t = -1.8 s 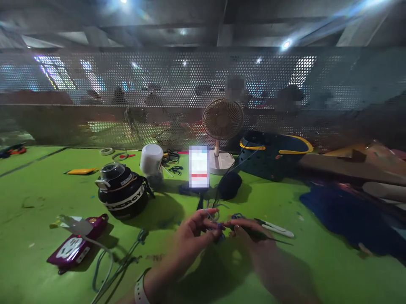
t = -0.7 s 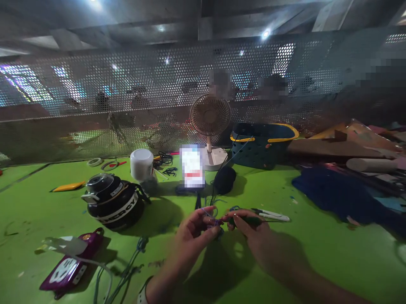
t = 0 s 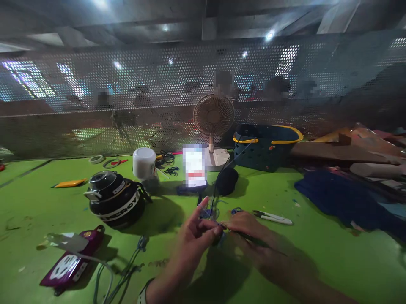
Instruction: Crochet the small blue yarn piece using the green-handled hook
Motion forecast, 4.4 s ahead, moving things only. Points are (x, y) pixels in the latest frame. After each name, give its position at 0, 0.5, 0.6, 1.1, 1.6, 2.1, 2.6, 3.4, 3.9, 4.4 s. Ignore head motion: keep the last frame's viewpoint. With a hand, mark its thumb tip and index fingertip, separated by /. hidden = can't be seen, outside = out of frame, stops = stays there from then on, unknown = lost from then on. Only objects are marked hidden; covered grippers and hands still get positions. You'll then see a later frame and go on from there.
green-handled crochet hook: (251, 241) (237, 237) (238, 237) (252, 235) (257, 226) (249, 237) (238, 238) (253, 224) (239, 238) (261, 226)
small blue crochet piece: (216, 232) (217, 236) (217, 236) (212, 238) (212, 239) (218, 233) (218, 246) (219, 241) (219, 245) (209, 246)
left hand: (222, 226)/(207, 198) (221, 228)/(215, 204) (220, 230)/(217, 206) (215, 231)/(217, 208) (217, 235)/(220, 213) (221, 229)/(194, 193) (220, 241)/(217, 204) (222, 239)/(211, 200) (221, 240)/(219, 206) (215, 240)/(222, 212)
right hand: (231, 232)/(223, 230) (234, 240)/(221, 231) (235, 240)/(222, 233) (241, 241)/(228, 236) (242, 229)/(236, 228) (234, 234)/(224, 229) (237, 241)/(224, 238) (238, 223)/(231, 223) (238, 242)/(226, 235) (248, 226)/(241, 226)

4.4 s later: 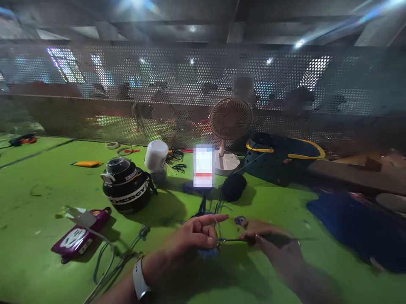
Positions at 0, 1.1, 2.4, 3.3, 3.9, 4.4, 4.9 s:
green-handled crochet hook: (269, 240) (243, 247) (264, 248) (273, 241) (272, 241) (264, 255) (238, 252)
small blue crochet piece: (210, 249) (229, 254) (223, 250) (223, 248) (224, 249) (220, 241) (221, 235)
left hand: (218, 244)/(227, 218) (230, 249)/(218, 205) (228, 260)/(227, 212) (227, 248)/(226, 221) (225, 249)/(224, 220) (221, 242)/(224, 219) (227, 235)/(219, 209)
right hand: (254, 237)/(246, 235) (241, 251)/(231, 238) (250, 249)/(238, 240) (254, 239)/(248, 239) (250, 240)/(245, 241) (240, 247)/(230, 246) (239, 252)/(222, 243)

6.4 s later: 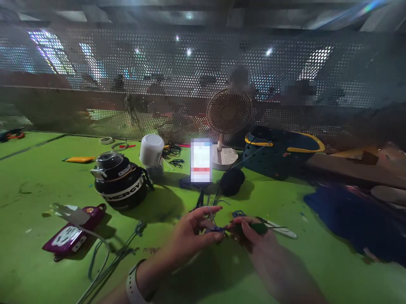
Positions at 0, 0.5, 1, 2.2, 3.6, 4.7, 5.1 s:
green-handled crochet hook: (255, 228) (257, 229) (257, 228) (259, 231) (268, 237) (271, 231) (268, 233)
small blue crochet piece: (216, 231) (214, 226) (215, 230) (211, 226) (212, 235) (212, 223) (213, 223)
left hand: (224, 236)/(222, 209) (223, 231)/(216, 205) (226, 238)/(217, 204) (221, 234)/(213, 199) (217, 248)/(225, 215) (220, 228)/(219, 215) (220, 226)/(217, 216)
right hand: (243, 220)/(235, 223) (240, 221)/(233, 224) (242, 218)/(236, 225) (242, 222)/(236, 226) (249, 240)/(243, 236) (252, 225)/(246, 224) (245, 228)/(238, 226)

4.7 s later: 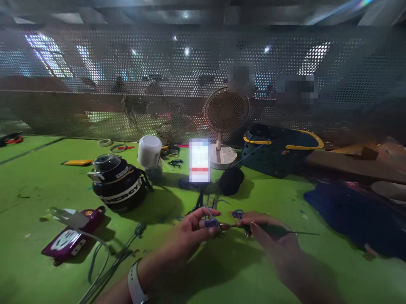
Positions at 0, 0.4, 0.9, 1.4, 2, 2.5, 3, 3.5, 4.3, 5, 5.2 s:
green-handled crochet hook: (270, 230) (267, 232) (266, 230) (264, 229) (262, 233) (256, 241) (244, 239) (252, 239) (259, 236) (262, 233) (263, 233)
small blue crochet piece: (211, 224) (212, 223) (212, 224) (212, 223) (211, 225) (211, 225) (213, 221) (218, 229) (223, 235) (222, 240) (222, 240)
left hand: (219, 229)/(218, 215) (219, 226)/(216, 216) (220, 226)/(217, 219) (220, 226)/(216, 220) (221, 228)/(219, 223) (224, 230)/(219, 216) (219, 222)/(216, 216) (224, 235)/(220, 217) (224, 237)/(210, 197) (222, 240)/(212, 201) (223, 239)/(213, 201)
right hand: (250, 225)/(245, 224) (244, 227)/(237, 226) (242, 226)/(237, 223) (243, 225)/(237, 223) (238, 228)/(234, 226) (232, 233)/(226, 228) (234, 241)/(225, 226) (240, 235)/(230, 223) (241, 229)/(232, 223) (243, 225)/(235, 223) (242, 225)/(235, 224)

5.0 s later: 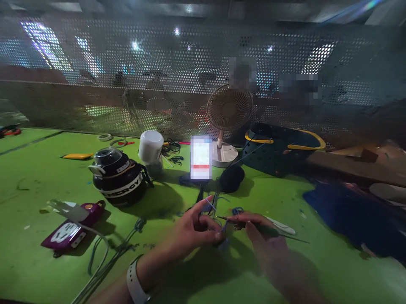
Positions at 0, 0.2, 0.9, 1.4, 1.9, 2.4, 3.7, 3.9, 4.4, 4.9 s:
green-handled crochet hook: (263, 230) (264, 230) (263, 232) (263, 232) (262, 233) (262, 232) (266, 228) (265, 230) (247, 262) (235, 244)
small blue crochet piece: (223, 236) (222, 236) (219, 236) (219, 236) (219, 235) (218, 230) (219, 234) (218, 233) (215, 228) (216, 224)
left hand: (223, 236)/(213, 198) (224, 235)/(214, 198) (223, 230)/(215, 200) (223, 229)/(215, 201) (223, 229)/(213, 201) (225, 235)/(213, 199) (221, 236)/(216, 205) (222, 236)/(216, 205) (218, 229)/(212, 206) (221, 226)/(211, 199)
right hand: (244, 221)/(236, 220) (243, 221)/(236, 220) (241, 224)/(232, 221) (241, 224)/(233, 223) (240, 224)/(230, 222) (241, 224)/(232, 222) (247, 222)/(239, 227) (243, 225)/(237, 227) (231, 244)/(220, 241) (237, 247)/(220, 241)

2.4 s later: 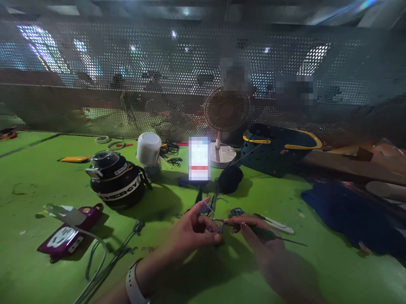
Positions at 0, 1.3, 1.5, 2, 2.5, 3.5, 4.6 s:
green-handled crochet hook: (260, 232) (263, 229) (263, 230) (246, 263) (234, 245) hidden (251, 238)
left hand: (223, 236)/(211, 200) (220, 237)/(215, 206) (221, 237)/(214, 206) (216, 231)/(210, 207) (219, 227)/(210, 201) (213, 240)/(212, 206) (222, 230)/(214, 199)
right hand: (239, 225)/(230, 223) (245, 223)/(238, 228) (242, 226)/(236, 228) (230, 245)/(218, 242) (235, 248)/(218, 242) unknown

